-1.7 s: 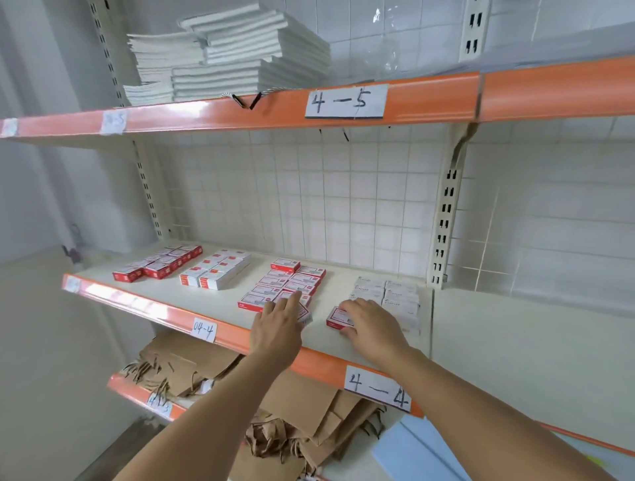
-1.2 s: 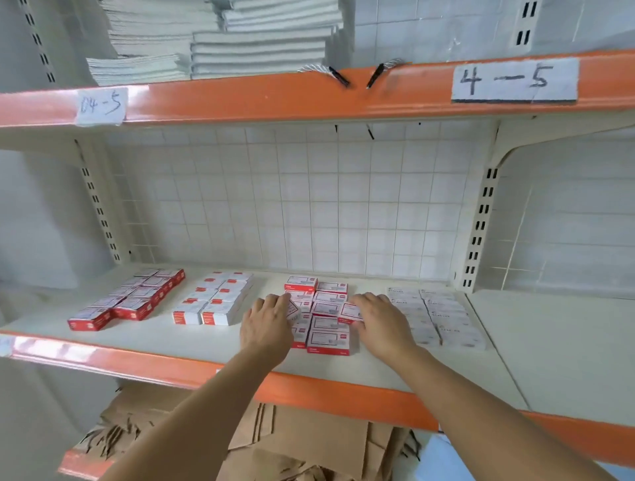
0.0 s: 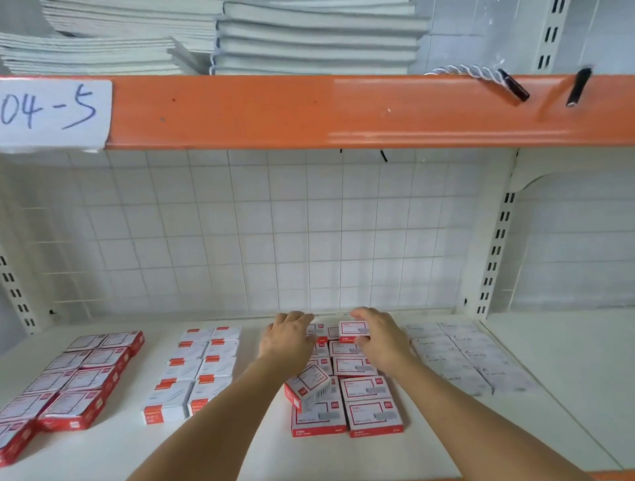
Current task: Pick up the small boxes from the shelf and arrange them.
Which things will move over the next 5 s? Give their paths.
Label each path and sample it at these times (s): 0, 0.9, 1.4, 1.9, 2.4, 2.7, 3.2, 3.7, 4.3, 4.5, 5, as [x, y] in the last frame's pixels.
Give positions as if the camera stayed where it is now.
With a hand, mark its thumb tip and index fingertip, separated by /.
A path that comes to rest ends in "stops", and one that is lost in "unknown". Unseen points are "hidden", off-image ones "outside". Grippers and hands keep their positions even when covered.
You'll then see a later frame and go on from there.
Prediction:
thick red and white box: [309, 386] [309, 386] [299, 391] [160, 411] outside [43, 465] [33, 441] [33, 440] [30, 445] [30, 445] hidden
left hand: [315, 327]/[312, 307] [300, 324]/[301, 313] [244, 373]/[248, 352] [159, 426]/[154, 414] [26, 465]/[33, 466] [9, 417]/[33, 402] [15, 403]/[33, 375] [39, 392]/[59, 366] [227, 414]/[239, 375] [328, 442]/[333, 392] outside
right hand: [360, 333]/[350, 308] [324, 358]/[305, 338] [300, 399]/[293, 360] [156, 422]/[181, 380] outside/[20, 430] [47, 472]/[69, 416] [38, 440]/[62, 400] [41, 439]/[84, 383] [255, 445]/[290, 395] [364, 479]/[397, 426] outside

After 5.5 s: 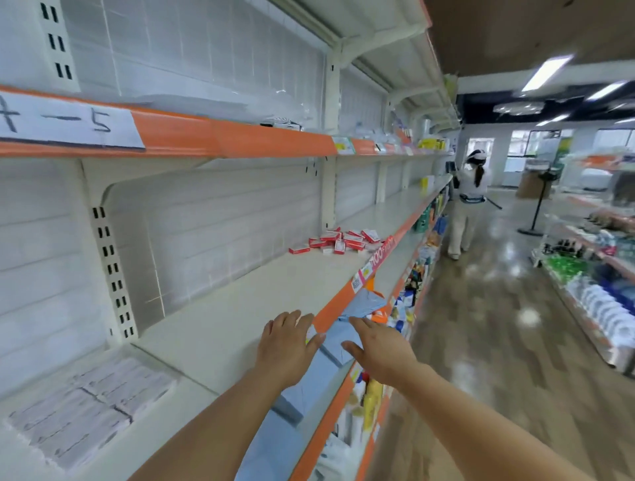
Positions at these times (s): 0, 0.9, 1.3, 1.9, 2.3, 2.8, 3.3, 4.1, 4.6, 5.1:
flat red and white box: hidden [340, 246] [340, 246] [338, 248] [336, 249] [317, 268] [287, 303] outside outside outside
flat red and white box: hidden [355, 237] [355, 237] [347, 241] [345, 243] [331, 258] [300, 288] [181, 418] outside outside
left hand: [319, 329]/[312, 309] [354, 260]/[345, 250] [346, 252]/[338, 241] [345, 247]/[332, 237] [340, 249]/[332, 239] [321, 268]/[314, 258] [297, 303]/[284, 287] outside/[139, 466] outside outside
right hand: [342, 337]/[347, 311] [375, 263]/[373, 250] [360, 246]/[358, 236] [349, 241]/[347, 235] [348, 244]/[344, 236] [337, 256]/[328, 248] [310, 285]/[297, 278] [203, 403]/[170, 398] outside outside

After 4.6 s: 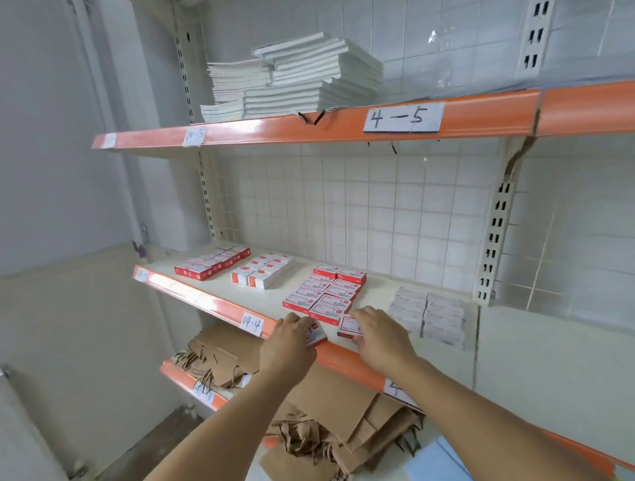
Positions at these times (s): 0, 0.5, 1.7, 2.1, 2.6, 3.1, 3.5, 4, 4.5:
flat red and white box: [314, 332] [300, 299] [324, 276] stops
flat red and white box: [349, 326] [336, 300] [344, 284] stops
left hand: [311, 341]/[316, 314] [293, 304]/[299, 279] [329, 275]/[335, 267] [371, 288]/[378, 282] [552, 374]/[554, 364] outside outside outside unknown
right hand: [352, 331]/[348, 310] [337, 303]/[336, 284] [340, 281]/[346, 270] [386, 300]/[393, 288] [626, 440]/outside outside unknown

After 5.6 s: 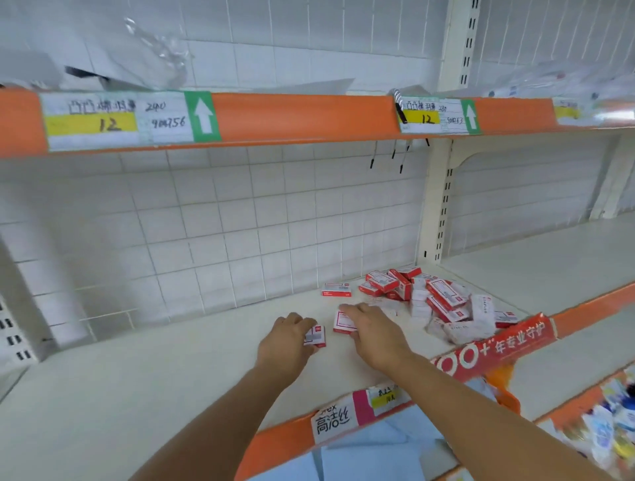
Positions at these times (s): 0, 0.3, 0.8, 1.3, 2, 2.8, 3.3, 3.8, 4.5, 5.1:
flat red and white box: [315, 335] [236, 373] outside outside outside outside outside outside outside hidden
flat red and white box: [345, 321] [281, 352] [108, 443] outside outside outside outside outside outside hidden
left hand: [316, 339]/[316, 314] [236, 377]/[237, 347] outside/[24, 461] outside outside outside outside outside outside [247, 460]/[265, 432]
right hand: [357, 326]/[340, 297] [292, 355]/[279, 326] [128, 442]/[97, 410] outside outside outside outside outside outside/[46, 419] outside/[336, 457]

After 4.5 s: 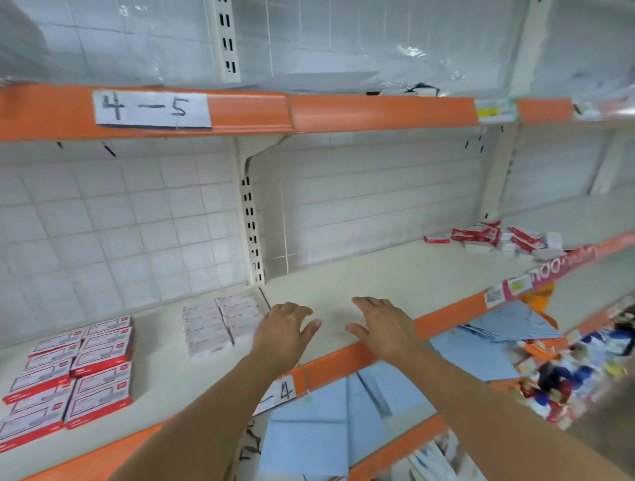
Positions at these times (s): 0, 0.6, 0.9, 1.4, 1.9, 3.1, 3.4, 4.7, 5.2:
flat red and white box: [437, 239] [437, 239] [437, 239] [437, 239] [439, 236] [433, 263] [427, 272] [267, 403] [190, 381]
white staples box: [477, 246] [477, 246] [477, 246] [477, 246] [468, 245] [460, 261] [454, 266] [315, 357] [244, 353]
left hand: [317, 317]/[312, 307] [474, 302]/[467, 296] [486, 269]/[480, 263] [464, 254]/[457, 247] [449, 244]/[442, 231] [440, 259]/[433, 251] [436, 269]/[427, 260] [281, 403]/[266, 376] [203, 378]/[185, 356]
right hand: [346, 317]/[351, 291] [508, 318]/[512, 303] [522, 281]/[525, 267] [491, 252]/[489, 240] [471, 247]/[466, 238] [472, 261]/[459, 251] [466, 265]/[451, 257] [329, 357]/[305, 338] [254, 350]/[237, 332]

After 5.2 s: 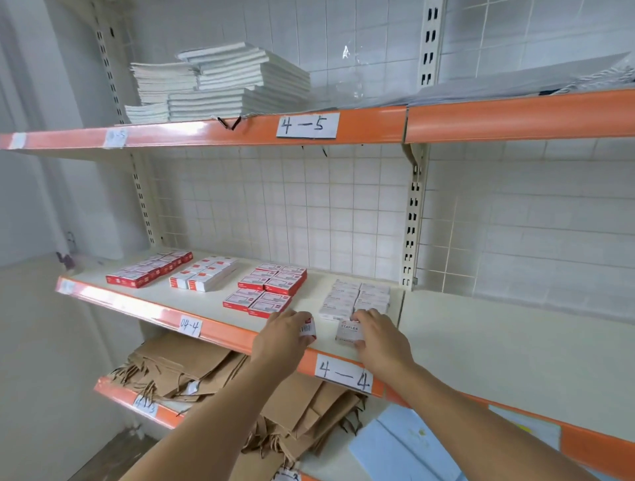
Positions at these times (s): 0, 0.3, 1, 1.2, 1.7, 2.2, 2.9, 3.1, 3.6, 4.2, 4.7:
flat red and white box: [307, 327] [296, 310] [290, 298] [295, 306] [294, 317] [294, 319] [294, 315] [287, 315] [256, 297] [244, 291] [244, 287]
white staples box: [349, 331] [331, 327] [326, 323] [325, 325] [326, 322] [327, 327] stops
left hand: [311, 329]/[309, 307] [300, 312]/[298, 294] [294, 300]/[298, 286] [300, 308]/[304, 293] [301, 321]/[304, 301] [300, 321]/[305, 302] [297, 319]/[300, 294] [289, 319]/[295, 292] [248, 300]/[257, 280] [241, 290]/[244, 279] [237, 269]/[237, 276]
right hand: [358, 334]/[352, 312] [338, 328]/[334, 311] [338, 311]/[339, 304] [319, 328]/[329, 312] [337, 315]/[333, 318] [328, 319]/[343, 307] [297, 323]/[297, 298] [294, 319]/[292, 300] [262, 298]/[262, 279] [251, 292]/[256, 284] [242, 293]/[253, 275]

